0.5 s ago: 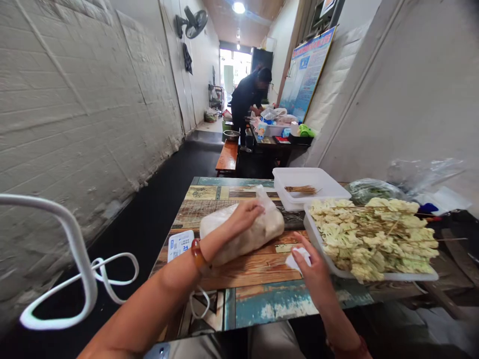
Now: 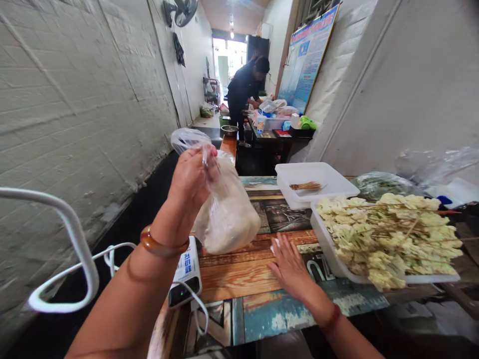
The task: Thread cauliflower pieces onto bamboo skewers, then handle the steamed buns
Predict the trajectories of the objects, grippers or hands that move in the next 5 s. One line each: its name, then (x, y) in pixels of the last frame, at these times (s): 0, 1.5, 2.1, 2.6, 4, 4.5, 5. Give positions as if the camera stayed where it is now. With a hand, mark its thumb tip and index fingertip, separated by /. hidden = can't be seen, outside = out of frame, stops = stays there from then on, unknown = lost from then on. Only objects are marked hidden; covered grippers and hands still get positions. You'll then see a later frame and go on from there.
clear plastic bag of steamed buns: (225, 209) (247, 194) (259, 208) stops
white power bank with blue lettering: (185, 271) (185, 271) (185, 271) (185, 271) (144, 298) outside outside
white tissue: (275, 245) (309, 231) (314, 274) (289, 257) (284, 236) (270, 245) (285, 294)
left hand: (217, 154)/(213, 157) (253, 152)/(252, 158) (277, 190)/(282, 185) outside/(210, 314) (149, 319)/(127, 283) outside outside
right hand: (268, 263)/(270, 240) (302, 243)/(298, 230) (315, 291)/(304, 276) (289, 267)/(283, 258) (282, 239)/(279, 232) (266, 245)/(263, 237) (283, 298)/(280, 278)

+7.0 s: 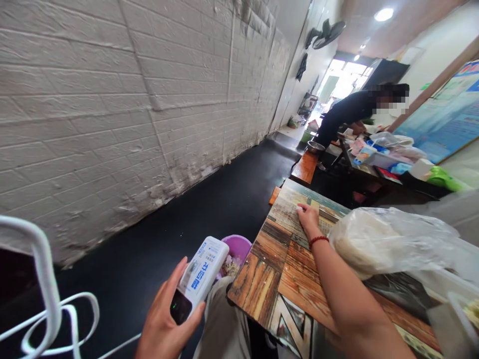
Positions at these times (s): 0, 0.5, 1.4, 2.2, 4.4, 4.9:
white power bank with blue lettering: (200, 277) (200, 281) (191, 293) (190, 290) hidden hidden
white tissue: hidden (271, 224) (252, 247) (245, 239) hidden hidden
left hand: (199, 298)/(184, 262) (200, 306)/(185, 266) (186, 328)/(171, 281) (194, 316)/(175, 272) unknown

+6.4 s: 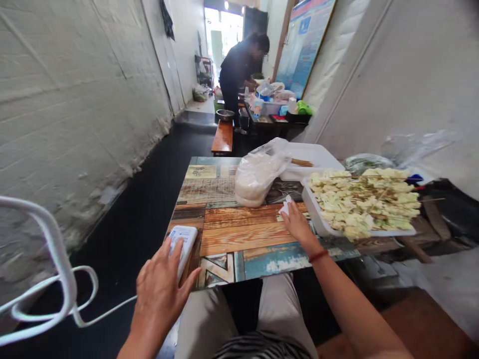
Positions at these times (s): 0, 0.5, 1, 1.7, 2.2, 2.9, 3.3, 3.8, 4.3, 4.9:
white power bank with blue lettering: (180, 249) (167, 261) (167, 261) (171, 251) (112, 324) (106, 322) (133, 296) (166, 272) (166, 277) (186, 257)
white tissue: (286, 206) (322, 243) (274, 247) (218, 226) (198, 221) (154, 254) (172, 265) (216, 222) (169, 228) (279, 191)
left hand: (194, 267)/(180, 239) (272, 251)/(271, 234) (267, 255)/(268, 241) (184, 255)/(188, 232) (118, 331)/(127, 298) (112, 335)/(121, 300) (137, 306)/(145, 279) (168, 282)/(178, 258) (168, 287)/(180, 262) (191, 264)/(199, 246)
right hand: (279, 212)/(279, 198) (337, 257)/(325, 246) (283, 254)/(273, 247) (225, 233)/(214, 236) (194, 243)/(184, 232) (165, 259)/(153, 264) (189, 266)/(180, 268) (222, 240)/(211, 227) (182, 232)/(170, 230) (285, 192)/(277, 187)

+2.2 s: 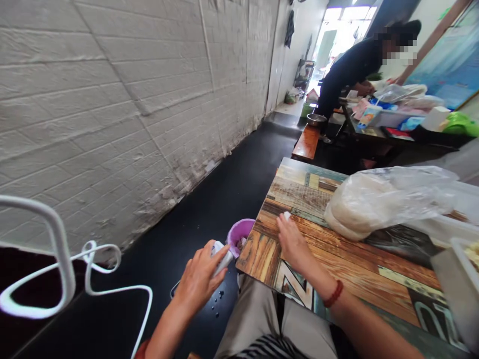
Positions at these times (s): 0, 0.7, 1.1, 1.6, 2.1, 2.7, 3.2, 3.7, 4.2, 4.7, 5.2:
white power bank with blue lettering: (217, 259) (217, 257) (234, 250) (259, 247) (258, 251) (277, 245) (281, 247) (250, 254) (216, 255) (209, 262) (205, 262)
white tissue: (287, 215) (253, 227) (268, 245) (308, 227) (267, 210) (399, 227) (426, 301) (314, 276) (261, 210) (241, 233) (228, 219)
left hand: (221, 267)/(229, 247) (220, 269)/(228, 248) (237, 260)/(244, 242) (258, 257)/(269, 241) (257, 261)/(269, 245) (278, 253)/(286, 240) (282, 256)/(289, 240) (252, 263)/(262, 245) (218, 264)/(228, 246) (211, 275)/(221, 253) (209, 274)/(217, 252)
right hand: (278, 233)/(272, 218) (260, 236)/(250, 234) (281, 255)/(273, 252) (310, 248)/(302, 228) (275, 219)/(267, 213) (414, 234)/(396, 221) (455, 342)/(418, 301) (315, 309)/(310, 280) (274, 222)/(261, 215) (258, 248)/(244, 245) (244, 225)/(234, 229)

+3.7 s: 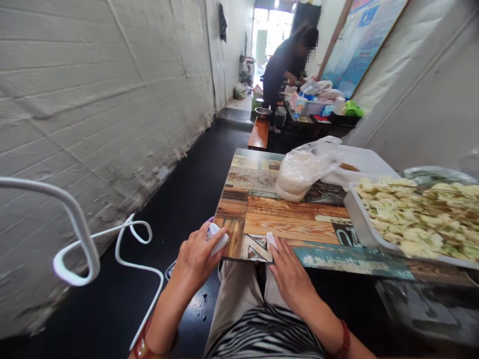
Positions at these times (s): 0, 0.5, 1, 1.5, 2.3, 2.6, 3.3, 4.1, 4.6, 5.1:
clear plastic bag of steamed buns: (303, 171) (303, 171) (303, 171) (303, 171) (303, 171) (303, 171) (303, 171) (304, 170) (311, 181) (296, 183)
white power bank with blue lettering: (214, 239) (179, 252) (171, 261) (167, 262) (173, 254) (161, 259) (221, 214) (225, 225) stops
white tissue: (271, 239) (219, 199) (202, 224) (186, 215) (203, 226) (186, 228) hidden hidden hidden hidden
left hand: (218, 247)/(225, 230) (184, 261)/(192, 242) (178, 272)/(185, 248) (175, 273)/(180, 249) (180, 268)/(187, 242) (170, 271)/(177, 246) (222, 220)/(229, 207) (293, 195)/(296, 183) (303, 202)/(311, 195) (261, 198)/(266, 198)
right hand: (275, 263)/(268, 243) (233, 206)/(220, 204) (220, 232)/(208, 234) (205, 217)/(194, 223) (210, 223)/(209, 230) (197, 222)/(189, 228) (294, 220)/(288, 214) (314, 189)/(304, 185) (309, 237)/(299, 240) (330, 195)/(317, 190)

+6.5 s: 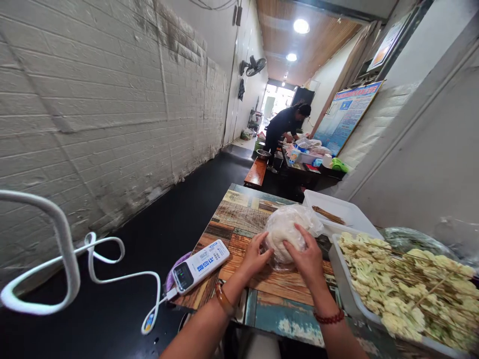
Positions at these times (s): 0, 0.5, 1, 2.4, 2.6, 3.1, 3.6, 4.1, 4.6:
clear plastic bag of steamed buns: (292, 229) (290, 230) (278, 228) (278, 226) (270, 233) (276, 228) (273, 227) stops
plastic-wrapped pack of steamed buns: (284, 238) (299, 255) (313, 270) stops
plastic-wrapped pack of steamed buns: hidden hidden hidden (270, 229) (283, 229) (332, 221) (317, 227) (318, 233) (320, 239)
left hand: (272, 250)/(270, 233) (263, 249)/(267, 247) (246, 231)/(247, 226) (263, 251)/(265, 244) (265, 252)/(265, 246) (280, 252)/(283, 249) (270, 249)/(281, 239) (275, 252)/(285, 251) (288, 269)/(296, 251)

